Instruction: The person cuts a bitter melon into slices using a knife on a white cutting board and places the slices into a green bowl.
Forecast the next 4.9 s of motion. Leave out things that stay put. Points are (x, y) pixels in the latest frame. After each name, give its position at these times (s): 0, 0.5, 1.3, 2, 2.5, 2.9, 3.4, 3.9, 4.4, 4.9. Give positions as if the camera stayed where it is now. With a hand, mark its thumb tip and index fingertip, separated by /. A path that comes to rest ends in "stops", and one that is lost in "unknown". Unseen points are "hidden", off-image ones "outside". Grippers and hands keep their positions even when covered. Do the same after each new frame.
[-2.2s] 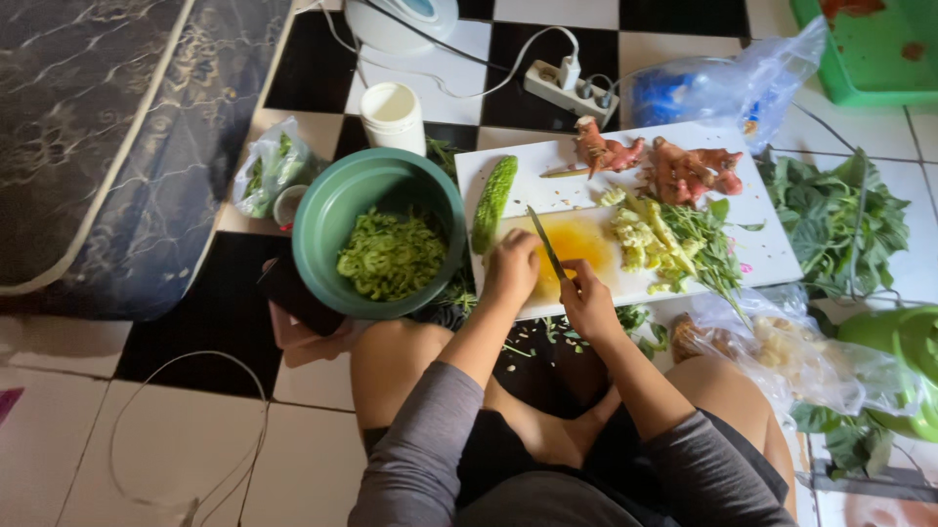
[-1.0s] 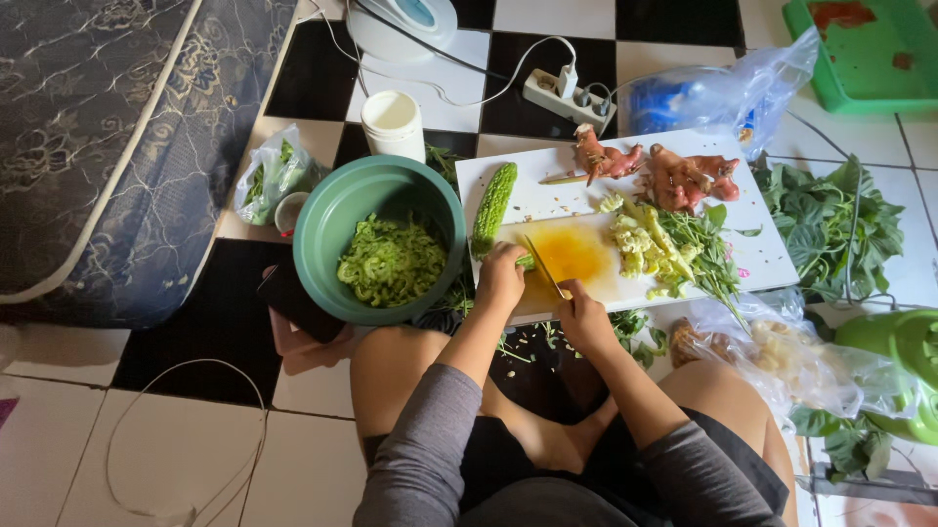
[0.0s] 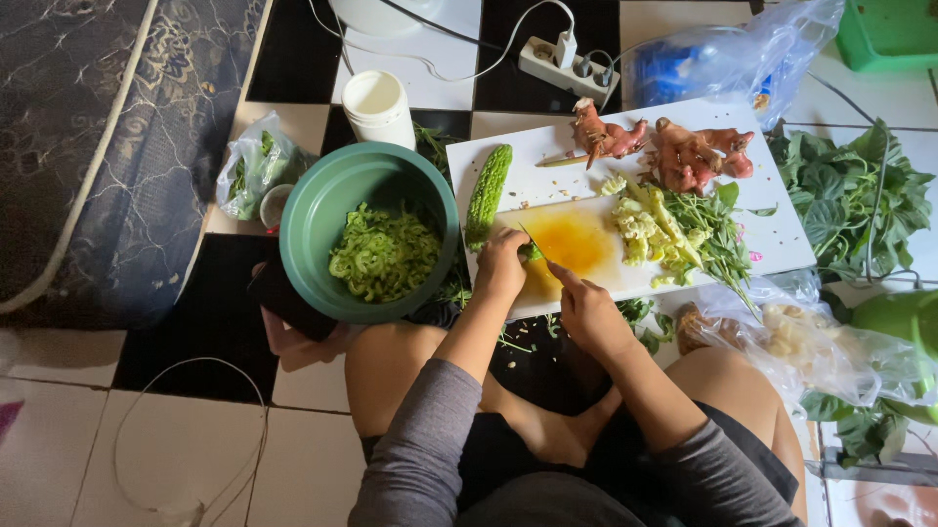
right hand: (566, 291)/(548, 264) (551, 287)/(536, 259) (551, 283)/(537, 258) (550, 282)/(536, 257) (562, 287)/(546, 260) (548, 280)/(533, 256) stops

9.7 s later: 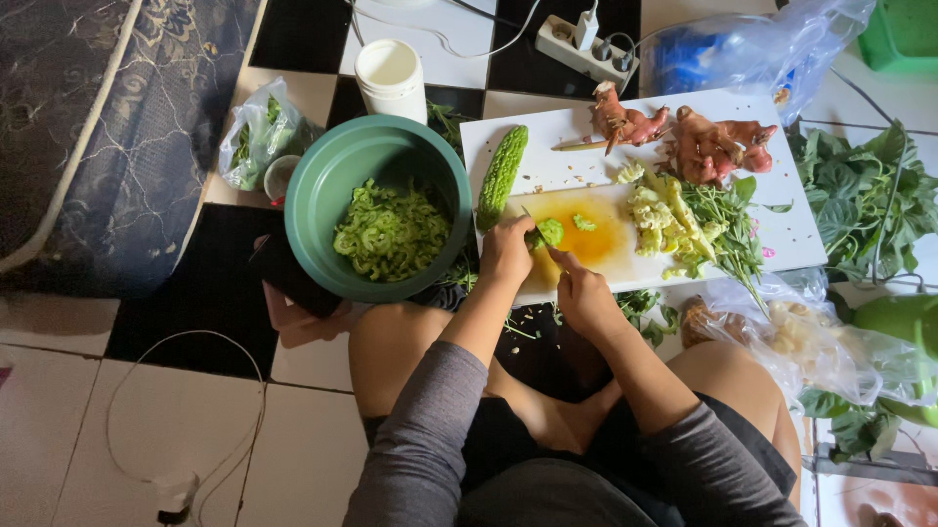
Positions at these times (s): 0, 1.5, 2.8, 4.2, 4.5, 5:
kitchen knife: (544, 242) (548, 243) (559, 240) (581, 250) (582, 235) (456, 230)
handful of bitter melon slices: (550, 231) (550, 231) (550, 231) (568, 223) (562, 216) (426, 211)
left hand: (527, 243)/(532, 231) (527, 245)/(532, 236) (529, 232)/(527, 218) (563, 238)/(561, 220) (563, 227)/(563, 209) (440, 216)/(432, 196)
right hand: (564, 276)/(548, 248) (572, 282)/(557, 256) (577, 268)/(567, 244) (597, 277)/(589, 265) (600, 267)/(592, 255) (477, 253)/(470, 239)

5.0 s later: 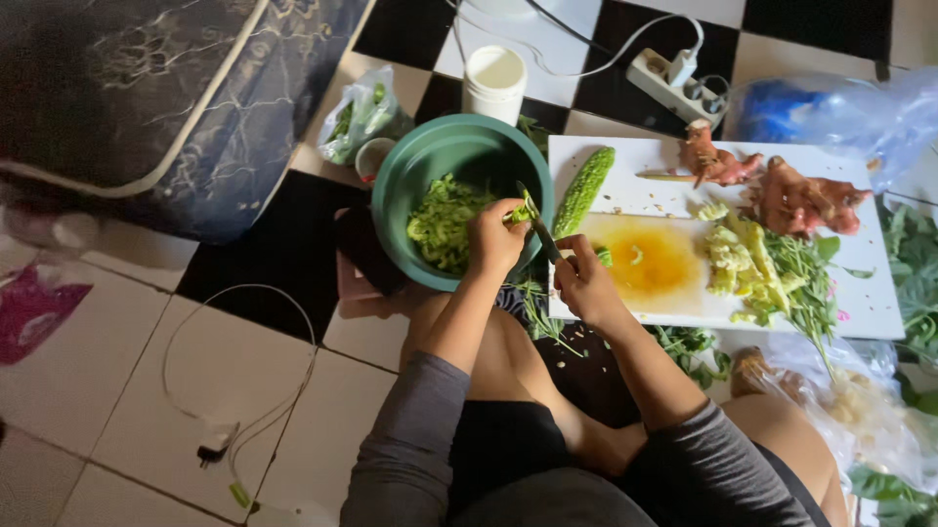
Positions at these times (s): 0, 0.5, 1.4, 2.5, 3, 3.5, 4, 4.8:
kitchen knife: (544, 236) (519, 228) (659, 273) (514, 224) (578, 220) (630, 268) (636, 269) (627, 266)
handful of bitter melon slices: (520, 212) (466, 223) hidden hidden hidden hidden hidden hidden
left hand: (525, 221)/(521, 200) (474, 222)/(466, 204) (635, 277)/(642, 262) (487, 237)/(492, 199) (553, 234)/(559, 220) (608, 264)/(612, 255) (611, 262)/(615, 253) (615, 260)/(617, 254)
right hand: (561, 262)/(555, 247) (536, 263)/(533, 244) (674, 306)/(671, 300) (527, 254)/(526, 240) (587, 260)/(588, 244) (646, 302)/(643, 288) (647, 306)/(641, 274) (636, 303)/(631, 274)

